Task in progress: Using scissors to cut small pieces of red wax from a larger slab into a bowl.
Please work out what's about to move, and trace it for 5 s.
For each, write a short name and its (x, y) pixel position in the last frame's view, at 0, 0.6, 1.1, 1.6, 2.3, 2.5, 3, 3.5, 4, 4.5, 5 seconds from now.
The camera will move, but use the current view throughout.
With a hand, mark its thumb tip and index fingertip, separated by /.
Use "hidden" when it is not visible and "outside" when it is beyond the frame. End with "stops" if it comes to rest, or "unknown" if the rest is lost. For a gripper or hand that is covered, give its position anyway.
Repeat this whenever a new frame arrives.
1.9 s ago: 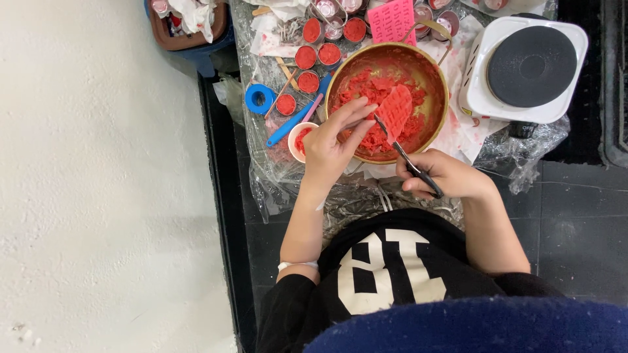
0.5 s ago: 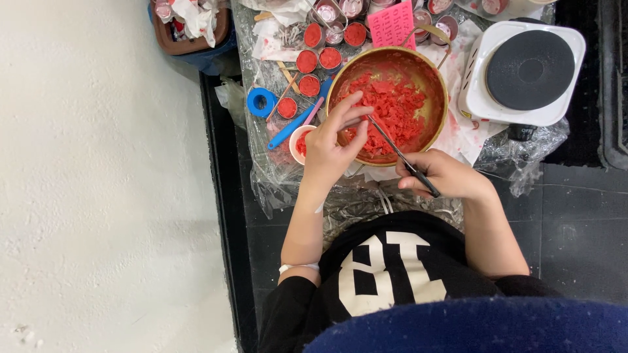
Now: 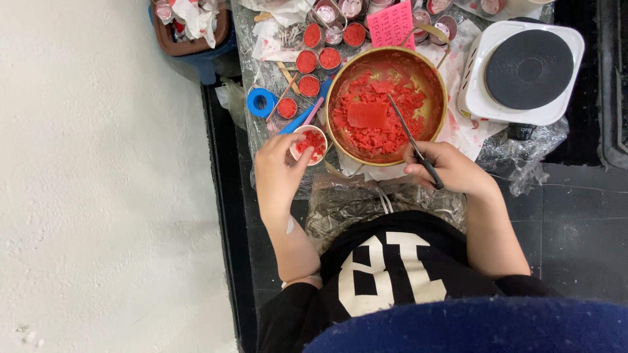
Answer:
black-handled scissors: (415, 146) (431, 130) (432, 116) (396, 152) (399, 167) (399, 167) (403, 169) (401, 168) (403, 171) (406, 176) (411, 181)
red wax slab: (367, 116) (375, 118) (388, 124) (340, 107) (342, 113) (344, 114) (341, 117) (344, 116) (344, 116) (348, 115) (364, 122)
left hand: (312, 149)/(301, 139) (369, 124)/(374, 109) (390, 142)/(385, 124) (345, 115)/(334, 93) (347, 120)/(340, 99) (349, 121)/(344, 100) (353, 126)/(346, 104) (357, 126)/(352, 108) (352, 127)/(350, 113) (353, 128)/(351, 110) (366, 142)/(371, 125)
right hand: (405, 169)/(414, 171) (411, 147)/(412, 150) (406, 132)/(404, 130) (392, 172)/(378, 167) (405, 192)/(398, 192) (409, 192)/(400, 192) (404, 200)/(410, 192) (400, 197)/(404, 191) (408, 205)/(412, 195) (416, 207)/(416, 202) (416, 210)/(422, 204)

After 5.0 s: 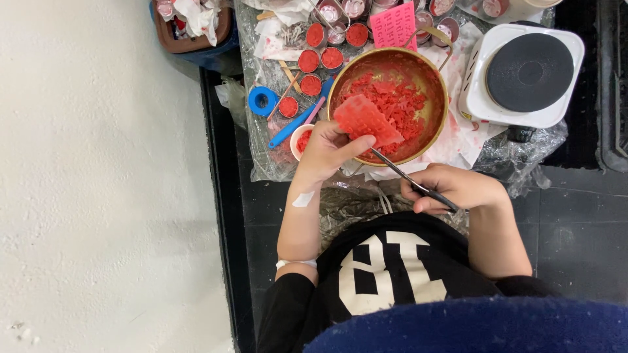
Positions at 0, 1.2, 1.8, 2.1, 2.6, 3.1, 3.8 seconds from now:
black-handled scissors: (412, 180) (418, 174) (418, 174) (423, 172) (423, 167) (434, 104) (426, 110)
red wax slab: (367, 121) (386, 119) (374, 121) (377, 120) (363, 122) (383, 125) (381, 133)
left hand: (368, 141)/(374, 124) (374, 148)/(379, 120) (365, 147)/(375, 128) (363, 150)/(377, 132) (359, 144)/(375, 125) (383, 151)/(391, 118) (375, 139)/(367, 107)
right hand: (417, 210)/(423, 204) (420, 201)/(430, 196) (420, 198)/(428, 196) (418, 196)/(427, 192) (424, 193)/(434, 191) (398, 127)/(417, 115) (387, 138)/(408, 123)

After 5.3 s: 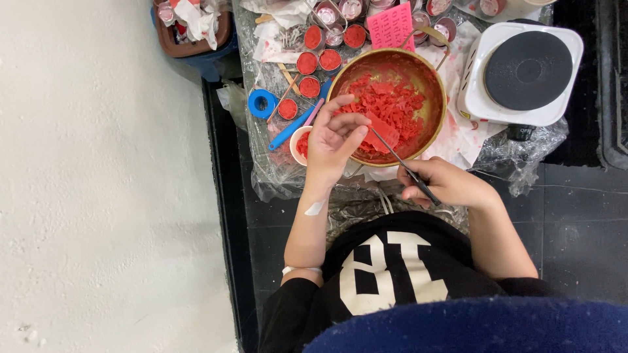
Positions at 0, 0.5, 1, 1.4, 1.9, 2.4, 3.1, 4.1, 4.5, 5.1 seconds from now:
black-handled scissors: (407, 169) (420, 169) (420, 170) (418, 162) (415, 159) (427, 147) (430, 103) (427, 95) (405, 142) (394, 163)
red wax slab: (380, 132) (380, 132) (382, 135) (380, 137) (380, 137) (380, 137) (390, 123) (371, 116) (341, 105) (351, 100)
left hand: (364, 131)/(350, 99) (362, 133)/(365, 113) (365, 136)/(369, 118) (351, 126)/(351, 103) (371, 137)/(372, 111) (361, 145)/(371, 124) (374, 125)/(376, 115) (360, 124)/(359, 111) (343, 121)/(336, 103) (352, 119)/(352, 107)
right hand: (401, 195)/(412, 189) (417, 198)/(421, 188) (417, 195)/(417, 183) (414, 189)/(422, 174) (405, 186)/(420, 176) (419, 174)/(428, 165) (404, 119)/(407, 119) (400, 109)/(401, 114) (396, 162)/(394, 162) (385, 184)/(389, 182)

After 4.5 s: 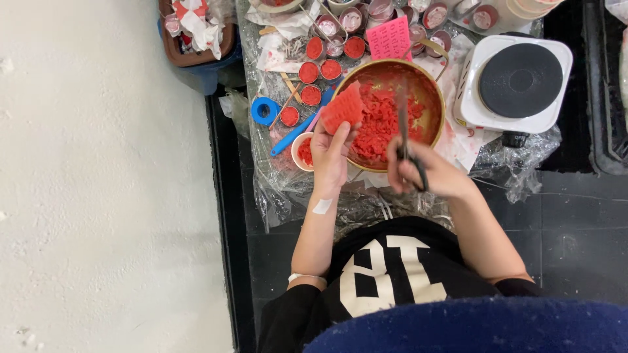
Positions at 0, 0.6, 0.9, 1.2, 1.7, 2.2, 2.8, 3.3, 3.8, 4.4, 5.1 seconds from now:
black-handled scissors: (406, 145) (395, 166) (395, 167) (397, 166) (401, 170) (404, 172) (410, 168) (411, 168) (414, 175) (410, 169) (410, 162)
red wax slab: (342, 109) (353, 104) (353, 107) (353, 109) (368, 109) (379, 118) (396, 115) (398, 136) (392, 125) (396, 125) (370, 129)
left hand: (345, 124)/(338, 107) (354, 123)/(353, 111) (359, 125)/(355, 109) (358, 125)/(350, 106) (359, 123)/(355, 104) (366, 126)/(354, 133) (373, 130)/(367, 113) (382, 136)/(383, 116) (371, 124)/(376, 108) (373, 130)/(367, 115) (362, 133)/(366, 112)
right hand: (397, 165)/(395, 165) (386, 186)/(391, 185) (386, 187)/(394, 186) (388, 188)/(401, 186) (396, 195)/(409, 190) (403, 199)/(412, 192) (405, 194)/(415, 188) (406, 193)/(416, 187) (405, 194)/(414, 187) (404, 192)/(415, 186) (403, 185)/(418, 183)

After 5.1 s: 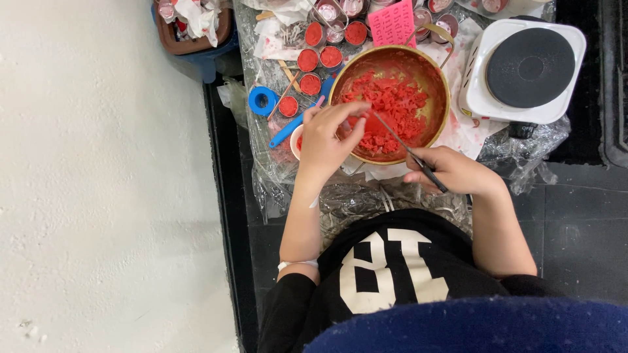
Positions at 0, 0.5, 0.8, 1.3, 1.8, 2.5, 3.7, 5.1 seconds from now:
black-handled scissors: (412, 155) (426, 141) (427, 142) (433, 133) (408, 159) (412, 160) (411, 166) (415, 170)
red wax slab: (370, 123) (370, 123) (380, 117) (364, 97) (364, 101) (370, 108) (361, 97) (389, 103)
left hand: (364, 125)/(368, 104) (332, 131)/(331, 116) (371, 120)/(383, 95) (365, 106)/(355, 95) (368, 116)/(352, 93) (376, 124)/(370, 97) (365, 116)/(355, 89) (371, 119)/(373, 87)
right hand: (405, 178)/(420, 176) (413, 163)/(428, 163) (413, 163)/(427, 163) (418, 155)/(419, 154) (404, 183)/(387, 172) (407, 184)/(410, 179) (410, 191)/(414, 188) (415, 194)/(421, 189)

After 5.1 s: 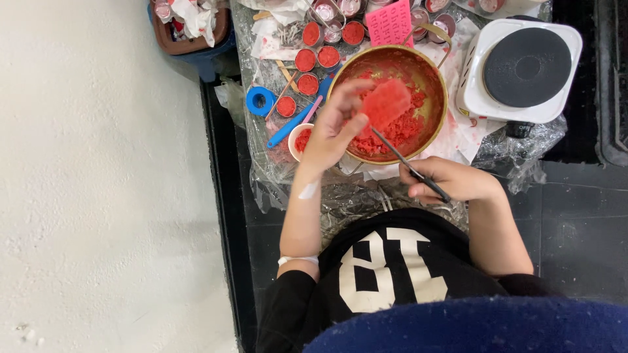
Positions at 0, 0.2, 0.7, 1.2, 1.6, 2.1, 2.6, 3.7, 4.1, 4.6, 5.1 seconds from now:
black-handled scissors: (411, 170) (411, 161) (413, 163) (419, 164) (416, 162) (413, 159) (413, 169) (429, 143) (429, 138) (424, 146) (406, 164)
red wax slab: (385, 103) (394, 93) (399, 109) (393, 132) (395, 128) (377, 122) (369, 128) (369, 128) (373, 128) (377, 91) (378, 81)
left hand: (367, 119)/(369, 88) (377, 131)/(353, 106) (369, 133)/(368, 116) (363, 133)/(380, 122) (367, 127)/(369, 104) (370, 124)/(370, 111) (362, 149)/(361, 139) (299, 141)/(296, 134) (367, 119)/(374, 100) (354, 106)/(353, 87) (353, 104)/(360, 105)
right hand: (412, 193)/(417, 189) (409, 187)/(418, 182) (414, 191)/(421, 185) (418, 192)/(433, 184) (415, 189)/(426, 184) (408, 185)/(420, 177) (413, 199)/(414, 183) (415, 163)/(431, 161) (413, 161)/(428, 161) (410, 167)/(419, 164) (395, 186)/(402, 178)

